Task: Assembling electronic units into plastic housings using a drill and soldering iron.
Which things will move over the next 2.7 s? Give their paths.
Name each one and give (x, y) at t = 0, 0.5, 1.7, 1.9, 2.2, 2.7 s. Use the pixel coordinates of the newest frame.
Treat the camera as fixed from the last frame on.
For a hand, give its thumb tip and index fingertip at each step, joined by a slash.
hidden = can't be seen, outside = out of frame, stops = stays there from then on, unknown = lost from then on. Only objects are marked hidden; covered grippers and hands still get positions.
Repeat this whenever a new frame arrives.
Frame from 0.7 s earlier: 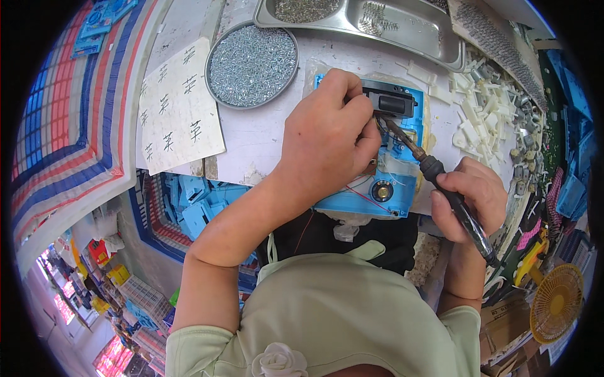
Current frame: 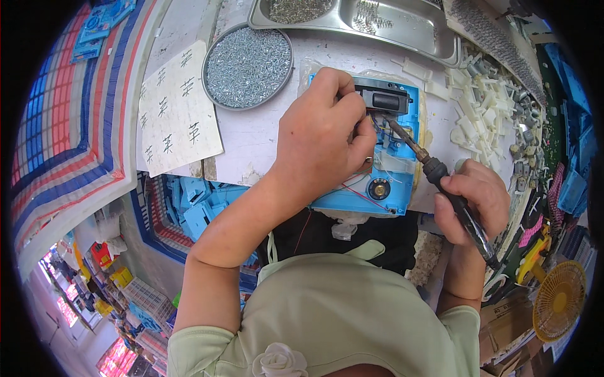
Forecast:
black-handled soldering iron: (445, 184) (460, 194) (456, 217) (453, 216) (452, 213) (449, 212)
left hand: (362, 120)/(355, 119) (360, 120)/(354, 117) (365, 174)/(376, 169) (363, 175)/(375, 168) stops
right hand: (435, 191)/(447, 178) (450, 201)/(466, 189) (452, 226)/(457, 210) (448, 223)/(452, 208) (447, 223)/(449, 207) (441, 221)/(443, 207)

